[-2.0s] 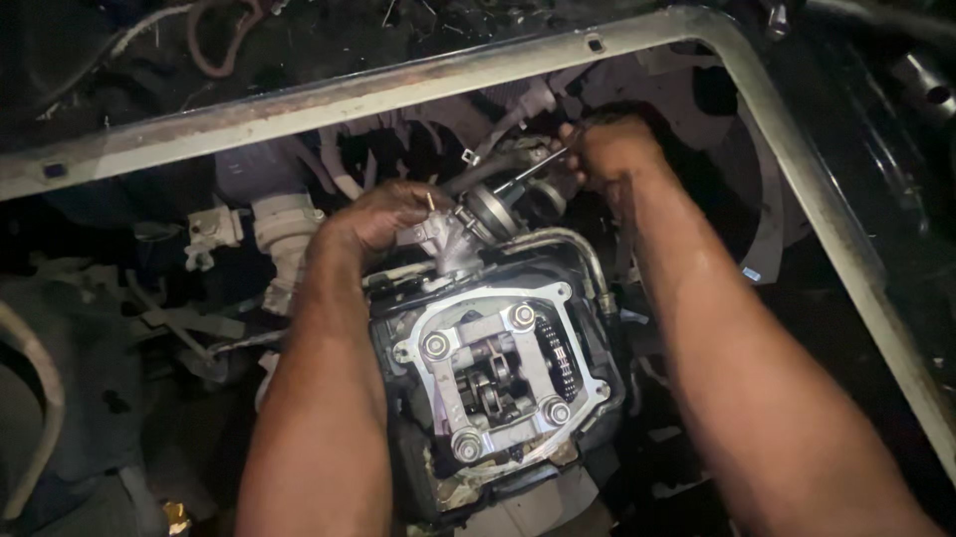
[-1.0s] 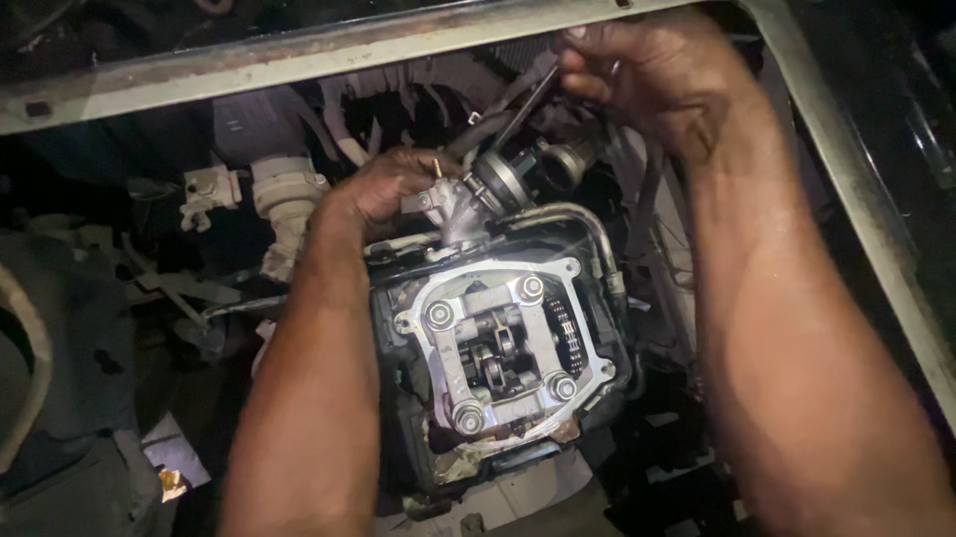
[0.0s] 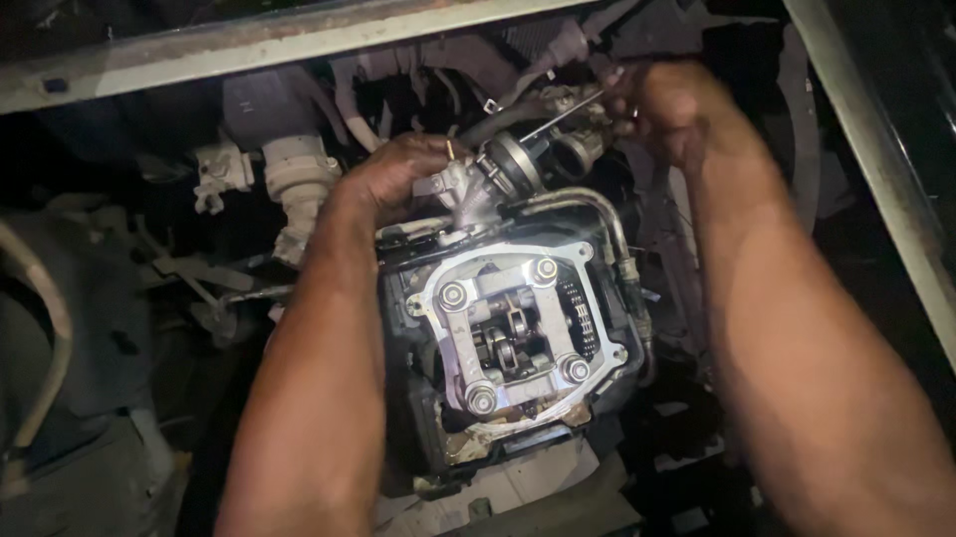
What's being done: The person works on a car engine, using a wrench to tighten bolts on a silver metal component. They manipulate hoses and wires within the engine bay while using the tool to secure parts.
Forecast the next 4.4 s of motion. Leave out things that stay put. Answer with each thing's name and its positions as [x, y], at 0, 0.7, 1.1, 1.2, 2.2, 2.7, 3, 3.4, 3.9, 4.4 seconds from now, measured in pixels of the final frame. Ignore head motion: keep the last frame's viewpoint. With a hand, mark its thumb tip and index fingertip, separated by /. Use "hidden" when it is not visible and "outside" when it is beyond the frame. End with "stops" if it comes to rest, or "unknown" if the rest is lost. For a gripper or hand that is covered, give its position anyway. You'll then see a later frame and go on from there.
silver ring wrench: [580, 106] [574, 104] [562, 76] [585, 77] [625, 85] [573, 50] [580, 113] hidden hidden hidden
left hand: [458, 167]/[474, 158] [468, 151]/[478, 156] [465, 153]/[471, 152] [463, 158]/[475, 148] [440, 173]/[484, 160] [468, 97]/[473, 104] [459, 101]/[444, 131] [340, 444]/[321, 415] [257, 504]/[230, 460] [362, 297]/[330, 251]
right hand: [617, 74]/[604, 76] [613, 71]/[601, 65] [615, 3]/outside outside [651, 54]/[666, 56] [559, 87]/[569, 43] [558, 132]/[538, 84] [581, 238]/[593, 114] [559, 223]/[561, 131] [548, 103]/[531, 61]

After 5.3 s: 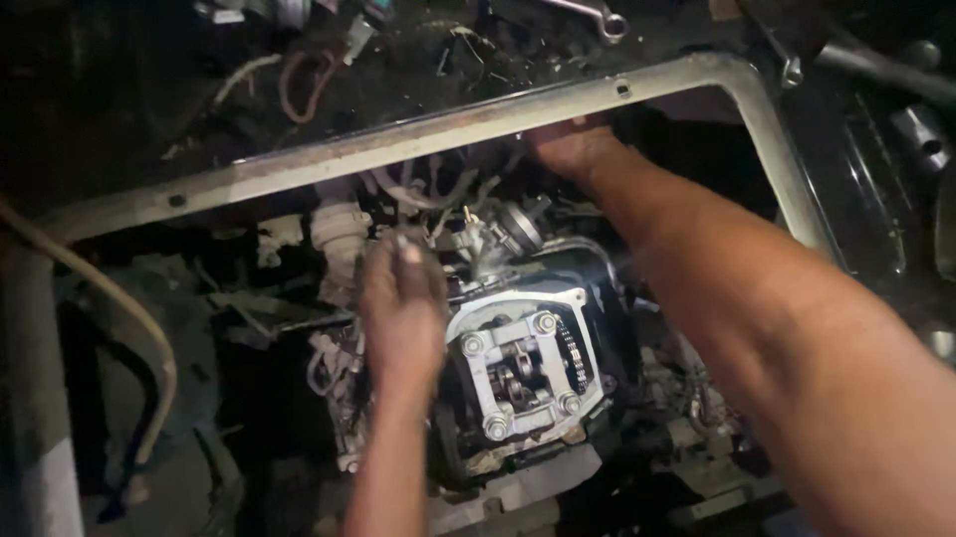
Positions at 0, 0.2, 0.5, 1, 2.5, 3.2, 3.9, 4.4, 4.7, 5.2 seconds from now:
silver ring wrench: hidden hidden hidden hidden [640, 143] [664, 301] [677, 297] [682, 293] [655, 203] hidden
small metal bolt: [409, 251] [457, 169] [472, 172] [495, 176] [487, 189] [491, 197] [491, 190] hidden hidden hidden
rubber hose with metal fitting: hidden hidden hidden hidden [556, 149] [591, 151] [591, 151] [591, 151] [569, 148] [544, 161]
left hand: [415, 243]/[426, 235] [465, 166]/[453, 160] [501, 191]/[508, 185] [519, 177]/[504, 187] [492, 161]/[495, 159] [508, 175]/[500, 168] [495, 169]/[489, 167] [494, 175]/[487, 175] [497, 171]/[488, 171] [496, 181]/[495, 172]
right hand: [517, 116]/[525, 98] [518, 115]/[527, 99] [526, 121]/[528, 101] [517, 119]/[519, 101] [567, 180]/[548, 144] [543, 275]/[566, 262] [557, 284]/[581, 280] [553, 279]/[571, 277] [587, 164]/[598, 135] [539, 167]/[569, 155]

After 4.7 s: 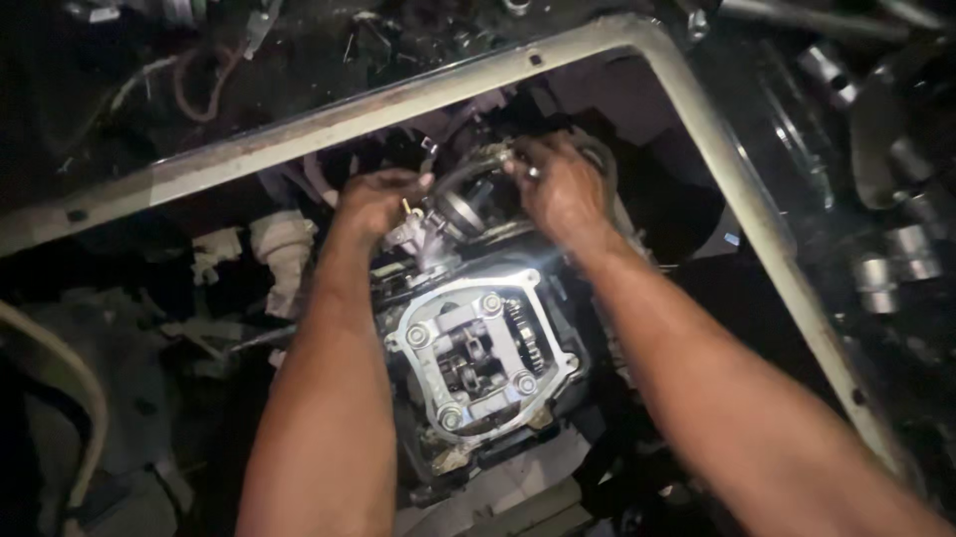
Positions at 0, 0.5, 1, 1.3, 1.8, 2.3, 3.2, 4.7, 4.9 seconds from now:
silver ring wrench: [575, 194] hidden hidden hidden hidden [555, 213] [552, 213] stops
rubber hose with metal fitting: [496, 154] [482, 171] [488, 170] [485, 170] [487, 172] [487, 173] [481, 169] stops
right hand: [505, 165]/[513, 138] [471, 175]/[501, 162] [472, 174]/[502, 162] [473, 171]/[499, 155] [469, 173]/[498, 159] [466, 173]/[497, 162] [468, 169]/[494, 151] [462, 167]/[492, 155] [457, 164]/[492, 155]

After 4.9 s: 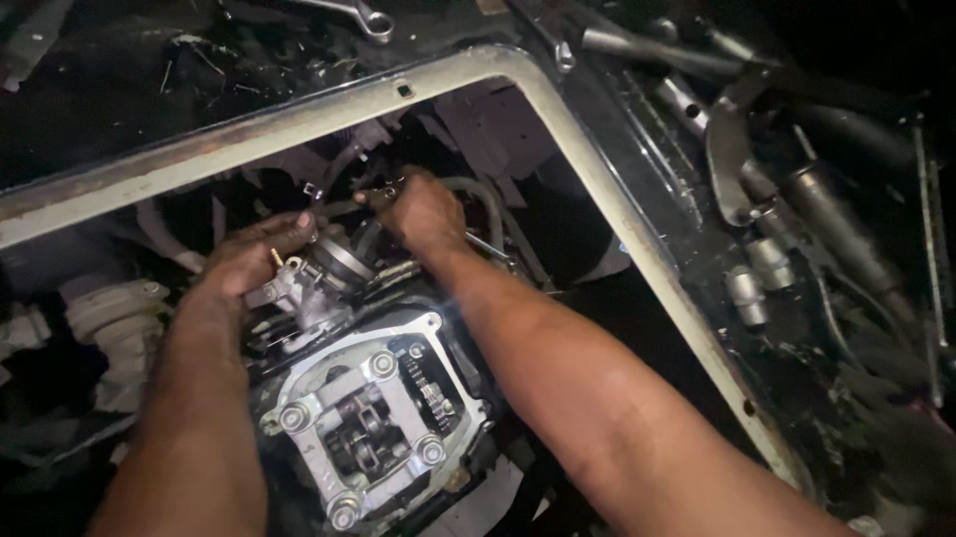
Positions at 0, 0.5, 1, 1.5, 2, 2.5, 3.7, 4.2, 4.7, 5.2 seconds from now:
silver ring wrench: [463, 234] [468, 236] [532, 189] hidden hidden hidden hidden hidden hidden hidden
slim offset ring wrench: [536, 25] [536, 25] [536, 25] [536, 25] [417, 120] [337, 183] [365, 162] [319, 168] [376, 188] [385, 171]
left hand: [315, 216]/[325, 219] [312, 221]/[321, 220] [308, 218]/[324, 215] [315, 225]/[344, 221] [321, 223]/[336, 221] [324, 232]/[324, 219] [329, 226]/[324, 216] [335, 236]/[334, 240] [334, 234]/[327, 246] [331, 235]/[326, 237]
right hand: [355, 196]/[395, 183] [376, 220]/[410, 163] [546, 229]/[508, 213] [704, 99]/[713, 79] [505, 6]/outside [409, 196]/[409, 184] [463, 119]/[452, 122] [393, 119]/[376, 131] [446, 148]/[428, 149] [462, 128]/[444, 129]

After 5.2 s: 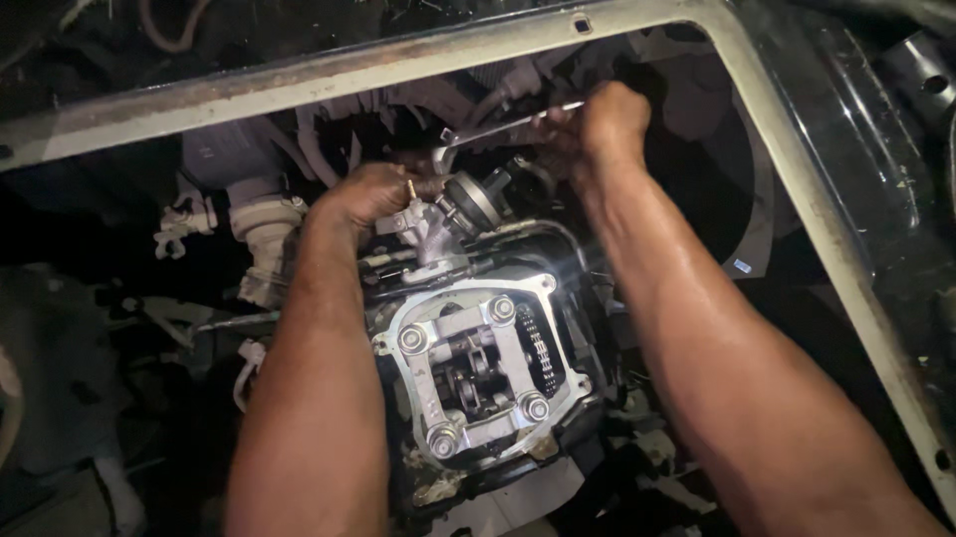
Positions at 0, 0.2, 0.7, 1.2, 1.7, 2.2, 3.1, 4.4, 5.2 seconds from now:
slim offset ring wrench: [529, 119] [576, 94] [560, 170] [571, 190] [573, 191] [572, 184] [522, 95] [514, 146] [521, 131]
left hand: [445, 186]/[436, 189] [441, 192]/[434, 192] [448, 189]/[453, 170] [444, 165]/[428, 182] [443, 166]/[451, 168] [441, 166]/[438, 169] [444, 177]/[439, 183] [443, 176]/[447, 184] [452, 177]/[448, 184]
right hand: [601, 93]/[578, 93] [634, 63]/[605, 67] [513, 173]/[476, 149] [526, 189]/[480, 155] [524, 185]/[482, 155] [517, 182]/[479, 149] [561, 75]/[569, 111] [566, 120]/[549, 125] [561, 120]/[550, 123]

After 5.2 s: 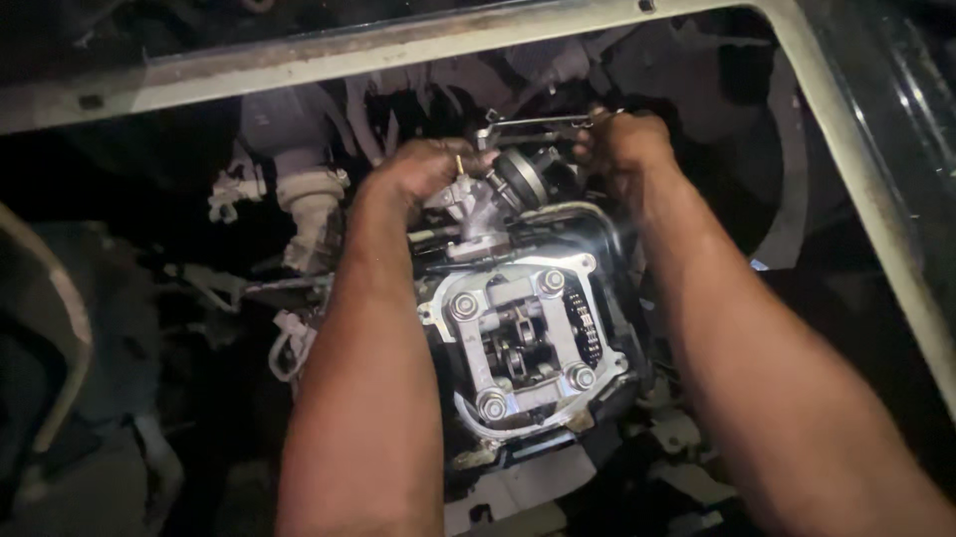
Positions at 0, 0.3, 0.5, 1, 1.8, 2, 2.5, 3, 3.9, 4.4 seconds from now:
slim offset ring wrench: [559, 119] [549, 116] [552, 80] [548, 121] [548, 77] [546, 118] [548, 115] [553, 80] [548, 118] [562, 81]
left hand: [494, 159]/[487, 166] [488, 158]/[483, 164] [488, 160]/[477, 175] [490, 160]/[488, 162] [485, 160]/[478, 160] [490, 163]/[485, 158] [486, 168]/[480, 167] [480, 139]/[483, 144] [491, 154]/[489, 142] [487, 154]/[482, 143]
right hand: [599, 110]/[588, 113] [602, 98]/[603, 97] [618, 39]/[650, 13] [593, 112]/[587, 114] [642, 41]/[631, 24] [589, 106]/[585, 111] [586, 93]/[570, 98] [658, 35]/[651, 29] [598, 104]/[598, 105] [653, 37]/[641, 18]

